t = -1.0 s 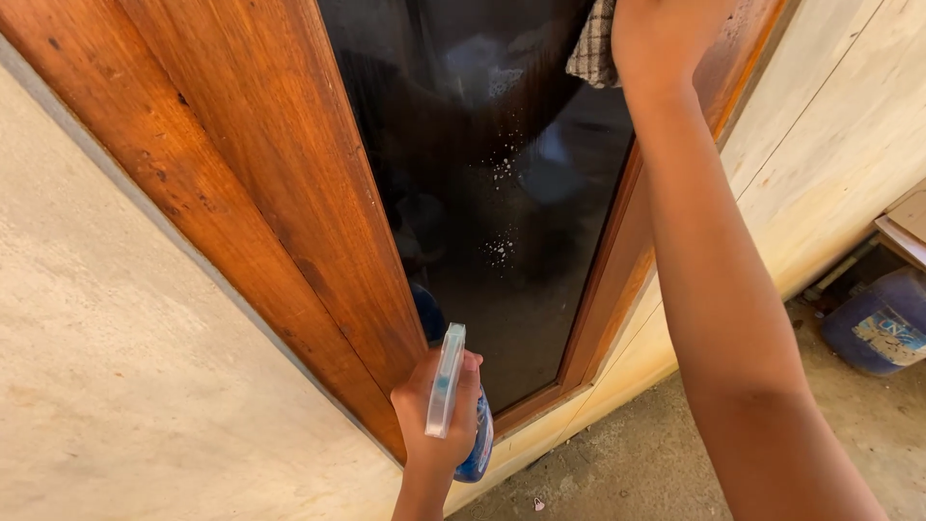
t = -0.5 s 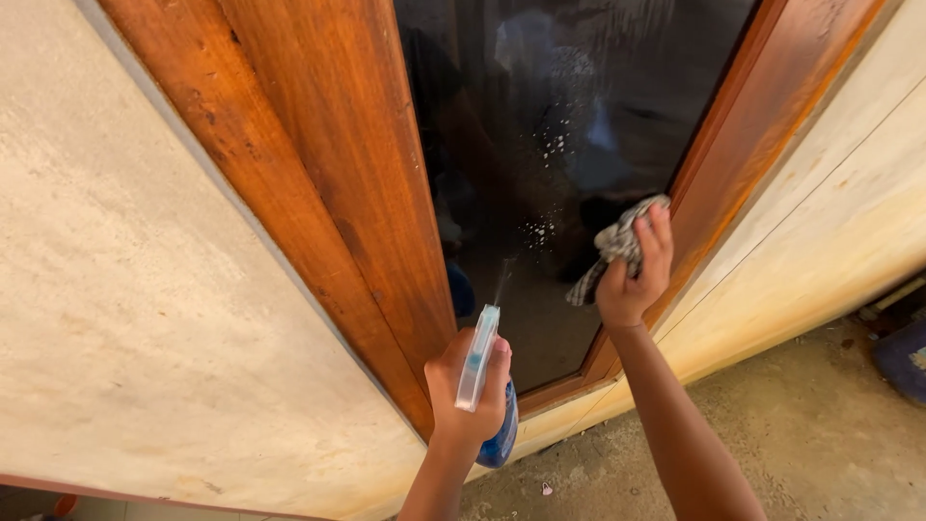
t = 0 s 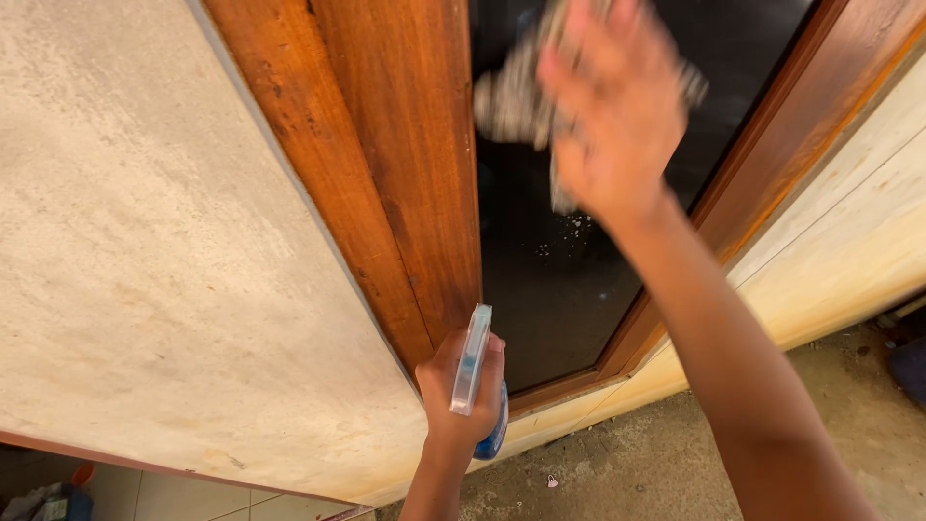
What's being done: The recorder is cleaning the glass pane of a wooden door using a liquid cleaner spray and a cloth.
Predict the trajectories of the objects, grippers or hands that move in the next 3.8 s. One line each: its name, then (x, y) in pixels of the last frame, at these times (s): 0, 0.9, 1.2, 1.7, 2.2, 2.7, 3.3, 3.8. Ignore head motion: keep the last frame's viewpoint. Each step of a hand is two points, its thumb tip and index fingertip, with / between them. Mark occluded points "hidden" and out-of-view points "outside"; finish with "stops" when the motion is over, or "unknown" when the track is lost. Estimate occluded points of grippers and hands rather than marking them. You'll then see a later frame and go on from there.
blue spray bottle with clear nozzle: (477, 379) (454, 401) (464, 400) (476, 398) (474, 402) (456, 406) (433, 395) (478, 410)
checkered cloth: (547, 90) (532, 240) (528, 275) (688, 17) (526, 309) (561, 308) (575, 323) (574, 435)
left hand: (496, 343)/(494, 342) (474, 358)/(475, 359) (483, 359)/(484, 358) (497, 358)/(498, 356) (488, 369)/(493, 359) (477, 379)/(483, 377) (454, 379)/(458, 381) (495, 392)/(496, 396)

